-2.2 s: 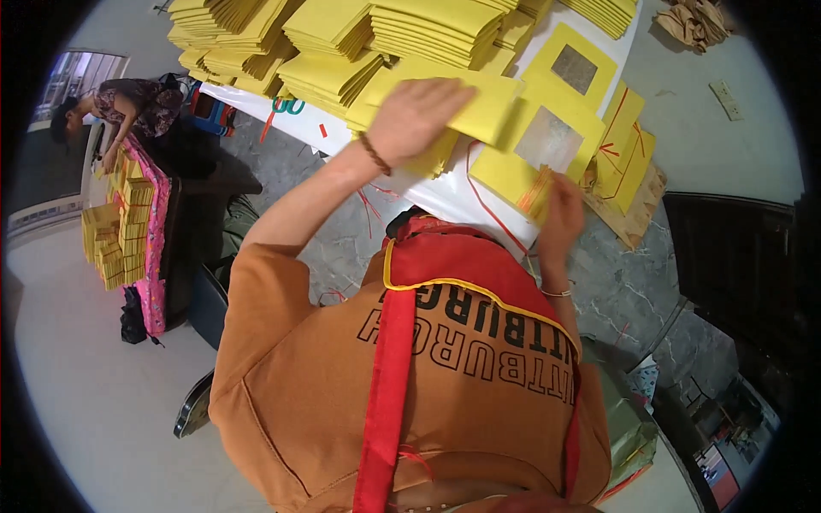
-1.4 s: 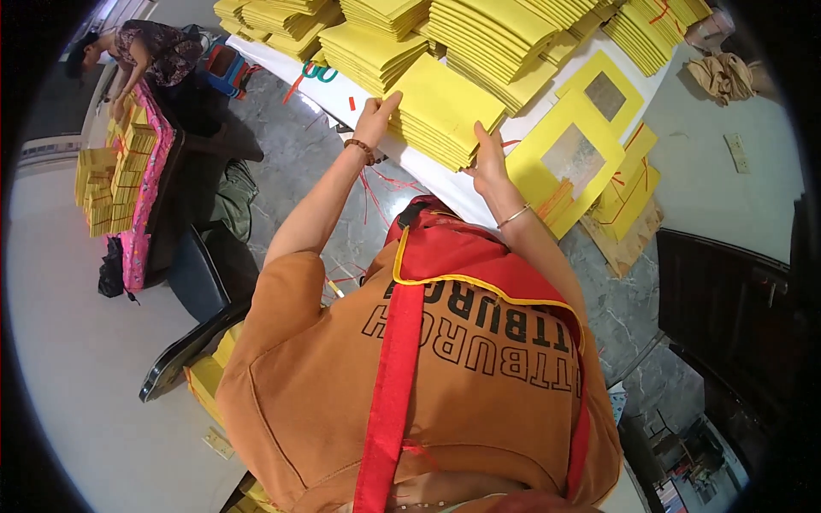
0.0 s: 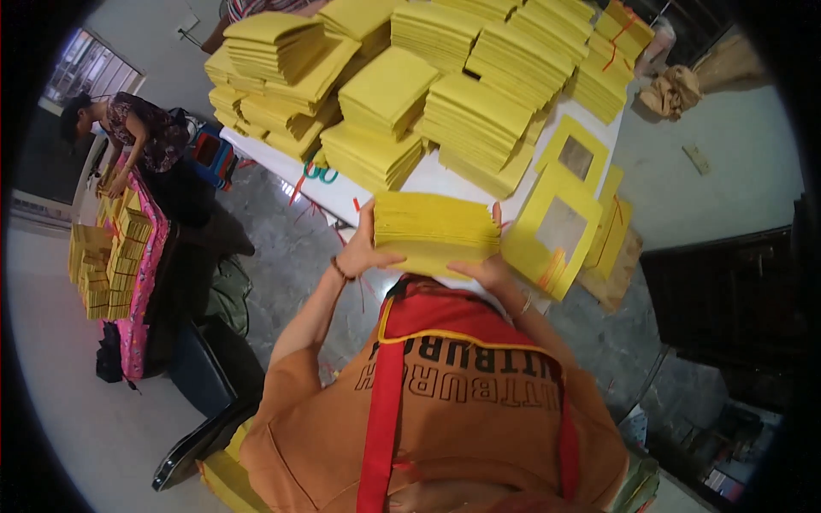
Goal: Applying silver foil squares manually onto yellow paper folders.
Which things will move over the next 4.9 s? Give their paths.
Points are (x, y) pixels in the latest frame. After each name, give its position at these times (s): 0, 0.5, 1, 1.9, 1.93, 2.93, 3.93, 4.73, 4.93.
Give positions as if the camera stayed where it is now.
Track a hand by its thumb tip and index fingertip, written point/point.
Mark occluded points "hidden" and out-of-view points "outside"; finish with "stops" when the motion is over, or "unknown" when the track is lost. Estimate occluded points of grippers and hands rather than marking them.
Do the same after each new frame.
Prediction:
stack of folded yellow papers: (435, 233) (432, 237) (427, 233) (426, 232) (426, 233) (424, 234) (429, 236) (462, 199) (456, 201)
left hand: (403, 259)/(386, 200) (405, 253)/(402, 210) (406, 242)/(401, 205) (395, 249)/(399, 212) (396, 250)/(399, 213) (390, 254)/(374, 227) (388, 242)/(372, 203) (430, 189)/(417, 164) (432, 189)/(411, 168)
right hand: (447, 267)/(485, 210) (446, 269)/(478, 215) (457, 244)/(467, 212) unknown

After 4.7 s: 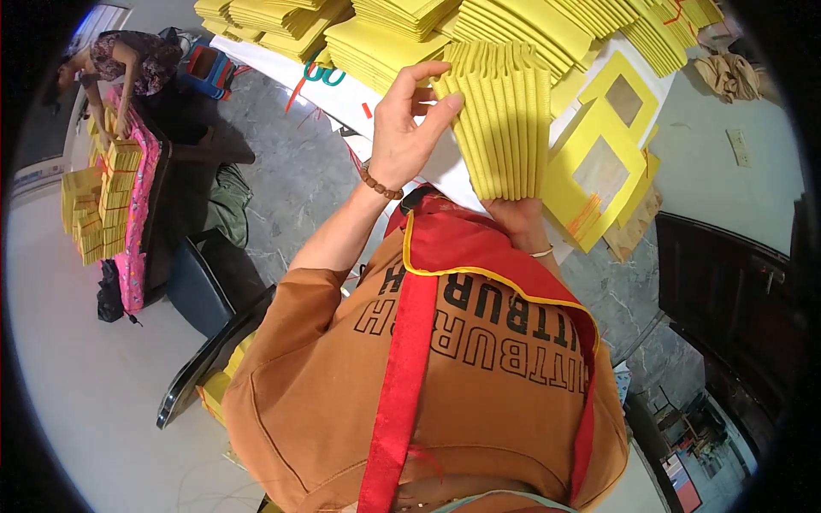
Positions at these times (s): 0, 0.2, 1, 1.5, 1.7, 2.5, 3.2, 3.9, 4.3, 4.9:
stack of folded yellow papers: (500, 122) (492, 123) (485, 127) (486, 128) (487, 127) (476, 133) (459, 129) (481, 140) (477, 141) (495, 134)
left hand: (460, 103)/(446, 71) (463, 103)/(438, 75) (454, 104)/(429, 63) (454, 105)/(445, 77) (453, 107)/(446, 79) (426, 163)/(410, 72) (429, 154)/(424, 63) (441, 204)/(432, 80) (452, 182)/(436, 92) (464, 174)/(448, 103)
right hand: (539, 153)/(499, 138) (532, 152)/(495, 138) (515, 148)/(484, 135) (513, 147)/(481, 137) (512, 146)/(482, 136) (495, 176)/(504, 150) (499, 197)/(569, 124) (478, 173)/(518, 121) (466, 198)/(535, 121) (479, 180)/(506, 126)

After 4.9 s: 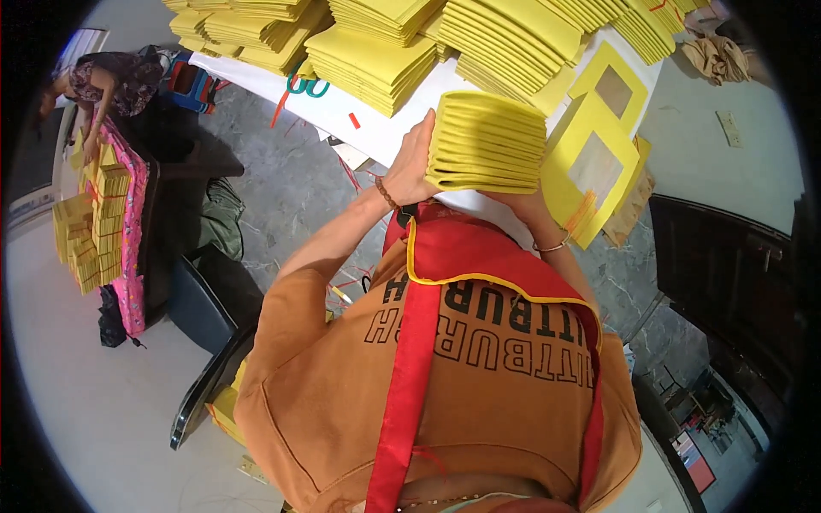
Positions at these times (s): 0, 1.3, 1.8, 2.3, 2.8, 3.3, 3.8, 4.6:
stack of folded yellow papers: (486, 142) outside outside outside outside outside outside outside
yellow paper with silver foil square: (593, 169) (593, 169) (593, 169) (593, 169) (593, 169) (593, 169) (593, 169) (577, 173)
left hand: (457, 182)/(437, 112) outside outside outside outside outside outside (541, 169)/(529, 151)
right hand: (472, 190)/(497, 132) (500, 33)/(511, 11) (487, 49)/(490, 30) (487, 51)/(494, 29) (489, 52)/(496, 29) (510, 38)/(520, 14) (624, 123)/(627, 105) (609, 213)/(594, 191)

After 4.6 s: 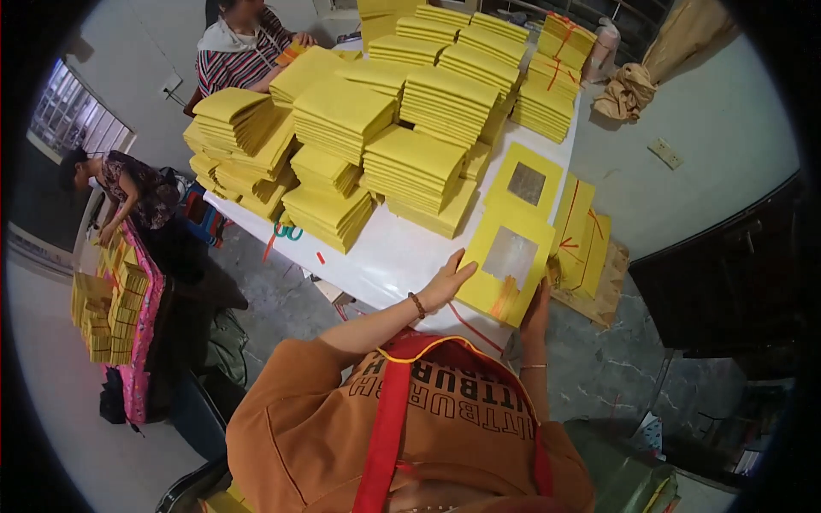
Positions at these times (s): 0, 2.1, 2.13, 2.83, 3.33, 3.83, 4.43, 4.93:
left hand: (472, 264)/(467, 254) (483, 284)/(480, 281) (483, 284)/(479, 281) (484, 272)/(480, 277) (485, 272)/(483, 277) (483, 274)/(484, 274) (466, 262)/(486, 252) (470, 269)/(466, 265)
right hand: (548, 283)/(533, 270) (539, 285)/(516, 289) (539, 285)/(516, 289) (512, 299)/(516, 281) (512, 297)/(518, 277) (513, 298)/(515, 285) (518, 293)/(522, 281) (515, 303)/(517, 291)

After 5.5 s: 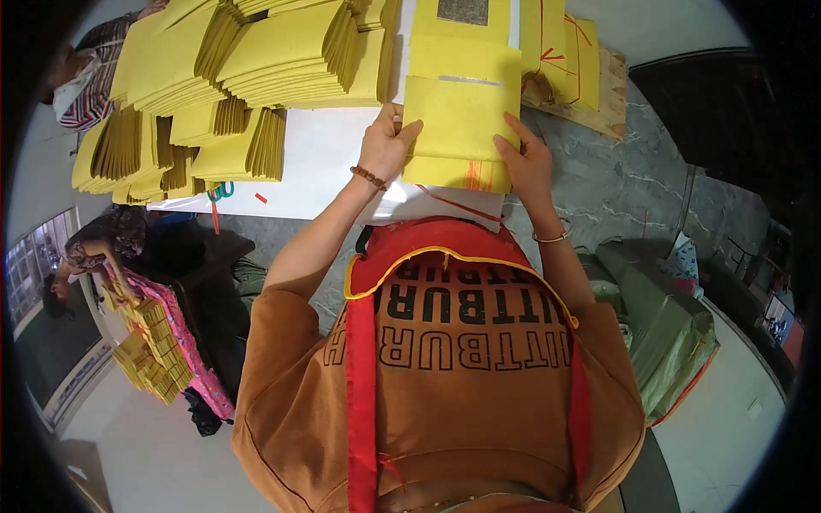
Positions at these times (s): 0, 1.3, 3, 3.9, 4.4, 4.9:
yellow paper with silver foil square: (460, 119) (459, 119) (329, 165) stops
yellow paper with silver foil square: (464, 67) (464, 67) (464, 67) (461, 115) stops
left hand: (418, 123)/(411, 121) (459, 146)/(471, 110) (340, 183)/(335, 154) (445, 181)/(452, 156) (442, 179)/(454, 157) (446, 163)/(443, 156)
right hand: (496, 139)/(503, 116) (447, 141)/(467, 105) (532, 120)/(531, 105) (504, 142)/(503, 126) (503, 141)/(498, 131) (507, 136)/(500, 127)

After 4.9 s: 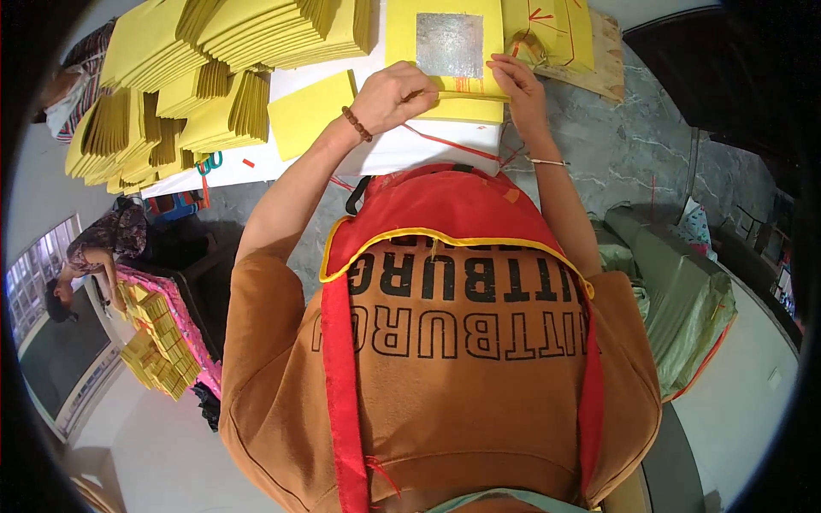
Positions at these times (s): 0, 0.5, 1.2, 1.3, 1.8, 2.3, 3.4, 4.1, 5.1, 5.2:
yellow paper with silver foil square: (448, 50) (450, 47) (455, 54) (459, 65) (464, 65) (454, 66) (450, 72) (454, 65) (335, 112) (333, 112)
left hand: (432, 98)/(429, 93) (428, 84)/(424, 88) (397, 84)/(418, 63) (392, 89)/(420, 72) (402, 60)/(388, 72) (400, 48)/(386, 60) (452, 90)/(451, 50) (428, 96)/(462, 43) (326, 141)/(321, 105) (323, 142)/(323, 106)
right hand: (495, 72)/(488, 65) (498, 77)/(490, 64) (492, 83)/(493, 57) (494, 88)/(492, 62) (485, 82)/(491, 57) (487, 70)/(500, 47) (442, 86)/(449, 42) (449, 82)/(459, 48) (529, 68)/(509, 52) (526, 65)/(506, 52)

